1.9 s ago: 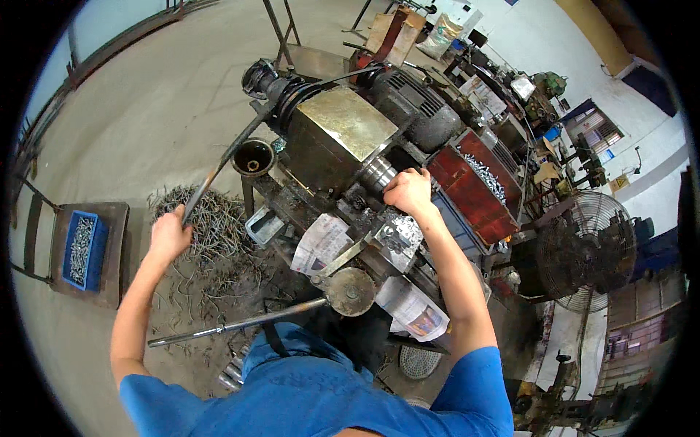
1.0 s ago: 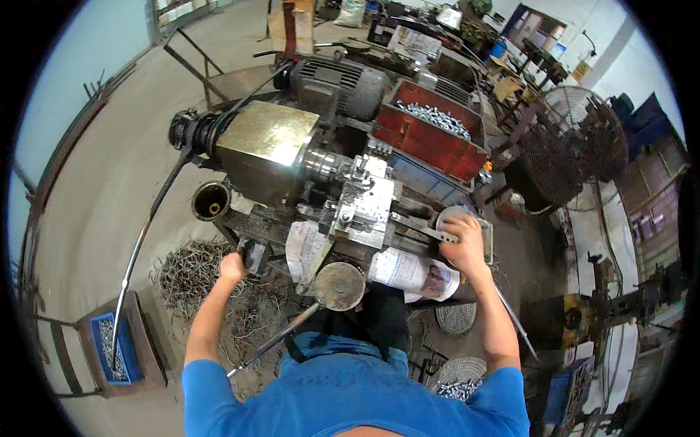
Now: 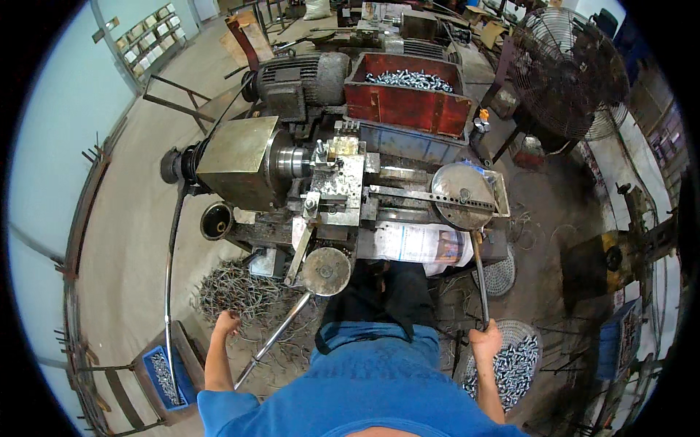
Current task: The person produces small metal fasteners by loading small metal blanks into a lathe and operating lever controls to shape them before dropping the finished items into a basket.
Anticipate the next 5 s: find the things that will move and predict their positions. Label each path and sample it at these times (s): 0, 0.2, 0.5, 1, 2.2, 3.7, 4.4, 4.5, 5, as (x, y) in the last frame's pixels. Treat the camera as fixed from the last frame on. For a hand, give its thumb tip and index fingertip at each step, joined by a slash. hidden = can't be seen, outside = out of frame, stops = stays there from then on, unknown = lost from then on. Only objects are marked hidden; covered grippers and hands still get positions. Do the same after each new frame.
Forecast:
long bent metal clamp lever: (171, 257) (171, 257) (171, 257) (171, 257) (175, 263) (195, 238) stops
straight steel feed lever with round hub: (481, 282) (478, 281) (490, 275) (537, 262) stops
left hand: (239, 321)/(238, 318) (240, 311)/(239, 308) (246, 310)/(245, 307) (256, 261)/(245, 258) (188, 291)/(175, 295) (197, 278)/(196, 285) (197, 272)/(196, 273) (198, 272)/(196, 273) (196, 278)/(191, 276)
right hand: (477, 331)/(484, 328) (471, 333)/(480, 326) (498, 321)/(508, 311) (490, 284)/(501, 264) (309, 181)/(309, 174) (487, 278)/(504, 260) (476, 359)/(488, 356) (479, 359)/(487, 356) (479, 364)/(481, 362)

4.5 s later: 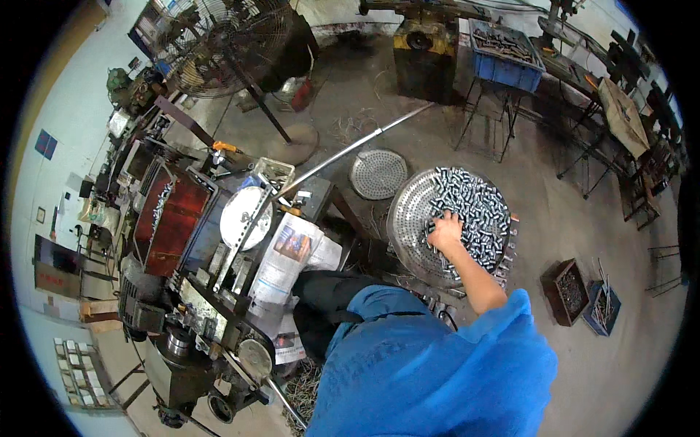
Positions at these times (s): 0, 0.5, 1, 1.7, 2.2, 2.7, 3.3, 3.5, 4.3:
long bent metal clamp lever: (202, 427) (202, 427) (202, 427) (202, 427) (202, 427) (202, 427) (202, 427) (202, 427) outside
small metal blank: hidden hidden (435, 206) (427, 201) (290, 303) (267, 328) (215, 318) (193, 307) (196, 303)
left hand: outside outside outside (234, 419)/(225, 417) (227, 350)/(239, 343) (243, 352)/(256, 348) (220, 407)/(224, 403) outside outside
right hand: (433, 236)/(436, 225) (438, 239)/(439, 234) (442, 226)/(438, 216) (432, 218)/(433, 212) (309, 311)/(288, 308) (268, 350)/(248, 353) (214, 338)/(203, 342) (197, 321)/(193, 320) (194, 324)/(191, 320)

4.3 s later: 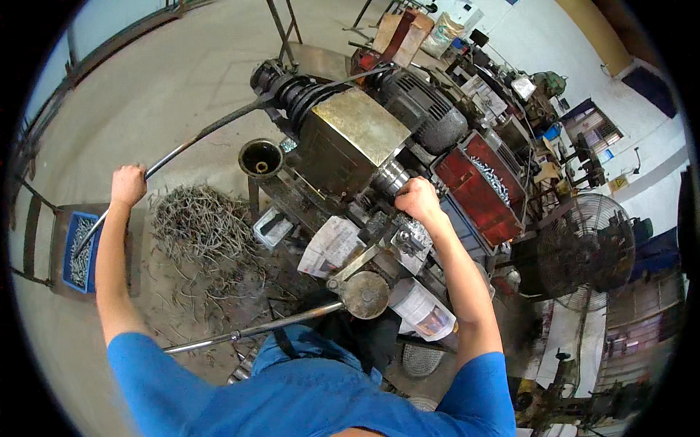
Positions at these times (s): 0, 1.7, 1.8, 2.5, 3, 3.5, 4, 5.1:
long bent metal clamp lever: (184, 146) (196, 159) (196, 159) (196, 159) (196, 159) (196, 159) (211, 189) (197, 161)
straight steel feed lever with round hub: hidden (440, 361) (437, 359) (484, 369) stops
lathe tool carriage: (409, 240) (408, 223) (408, 222) (413, 233) stops
small metal blank: (401, 190) (377, 178) (377, 178) (377, 178) (377, 178) (386, 182) (383, 180) hidden
left hand: (141, 183)/(141, 182) (206, 255)/(205, 253) (207, 255)/(207, 252) (262, 219)/(256, 209) (261, 230)/(254, 218) (198, 154)/(193, 145) (205, 217)/(191, 211) (190, 180)/(193, 178)
right hand: (400, 201)/(401, 194) (414, 398)/(419, 395) (413, 398)/(420, 394) (463, 375)/(485, 365) (461, 358)/(470, 346) (404, 210)/(405, 199) (398, 203)/(401, 198) (433, 422)/(434, 422)

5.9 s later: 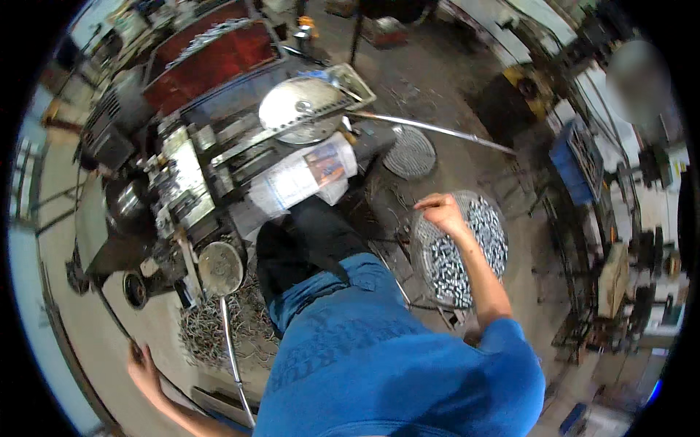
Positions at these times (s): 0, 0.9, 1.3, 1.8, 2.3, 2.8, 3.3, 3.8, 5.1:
long bent metal clamp lever: (124, 331) (124, 331) (124, 331) (142, 346) (133, 354) (129, 349) stops
straight steel feed lever with round hub: (435, 128) (435, 128) (435, 128) (435, 128) (435, 128) (435, 128) (432, 128) (406, 157) (431, 132)
small metal blank: (416, 206) (201, 246) (173, 246) (152, 181) stops
left hand: (146, 347)/(136, 341) (203, 240)/(217, 249) (162, 269)/(169, 265) (176, 373)/(168, 375) (159, 390)/(156, 390) (161, 333)/(156, 335) (187, 299)/(182, 299) (210, 344)/(211, 345) (188, 293)/(180, 292)
right hand: (425, 216)/(418, 209) (237, 259)/(210, 252) (204, 243)/(181, 242) (168, 181)/(162, 181) (170, 181)/(160, 183) (224, 142)/(205, 133) (413, 128)/(406, 111) (442, 193)/(447, 182) (418, 172)/(426, 142)

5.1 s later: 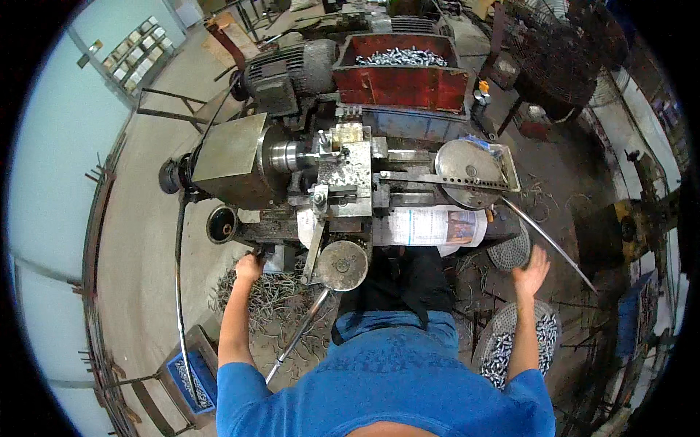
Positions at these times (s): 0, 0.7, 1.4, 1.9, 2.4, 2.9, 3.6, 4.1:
long bent metal clamp lever: (178, 273) (178, 273) (201, 273) (200, 265) (198, 264) (195, 263) (209, 255) (209, 255)
left hand: (264, 260)/(256, 254) (267, 269)/(257, 265) (221, 297)/(206, 302) (214, 286)/(212, 288) (212, 285)/(211, 288) (202, 285)/(192, 274) (262, 274)/(257, 253) (264, 276)/(262, 259)
right hand: (520, 269)/(538, 247) (489, 229)/(490, 208) (315, 171)/(316, 164) (321, 169)/(319, 160) (416, 133)/(404, 105) (536, 307)/(541, 299) (505, 345)/(510, 341) (513, 330)/(518, 322)

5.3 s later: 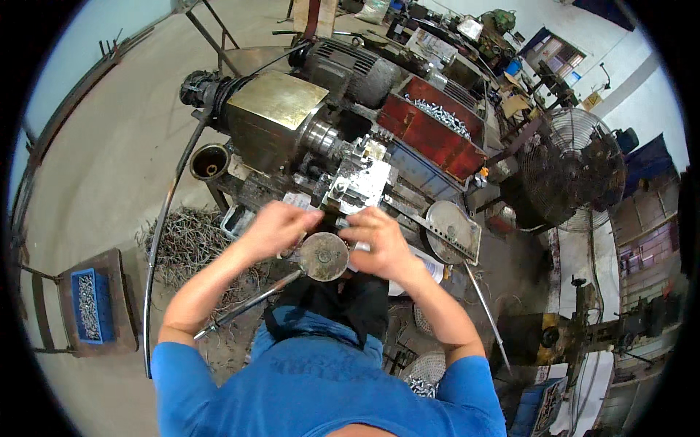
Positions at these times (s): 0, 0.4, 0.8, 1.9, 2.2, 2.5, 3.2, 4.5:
long bent metal clamp lever: (167, 202) (167, 202) (169, 194) (148, 179) stops
straight steel feed lever with round hub: (489, 311) hidden hidden (493, 314) (483, 313) (447, 310) (449, 311) (491, 303)
lathe tool carriage: (361, 180) (361, 180) (361, 180) (361, 180) (356, 185) (349, 178) (343, 179) (359, 183)
small metal blank: (342, 224) (342, 147) stops
left hand: (314, 214)/(302, 232) (158, 214)/(154, 202) (166, 240)/(159, 229) (219, 220)/(219, 215) (205, 228)/(201, 221) (181, 263)/(177, 259) (198, 250)/(197, 248) (192, 203)/(188, 191)
right hand: (359, 250)/(347, 229) (349, 163)/(344, 156) (345, 162)/(339, 155) (471, 283)/(474, 269) (479, 330)/(488, 323) (440, 352)/(448, 350) (445, 350)/(455, 345) (381, 179)/(378, 160)

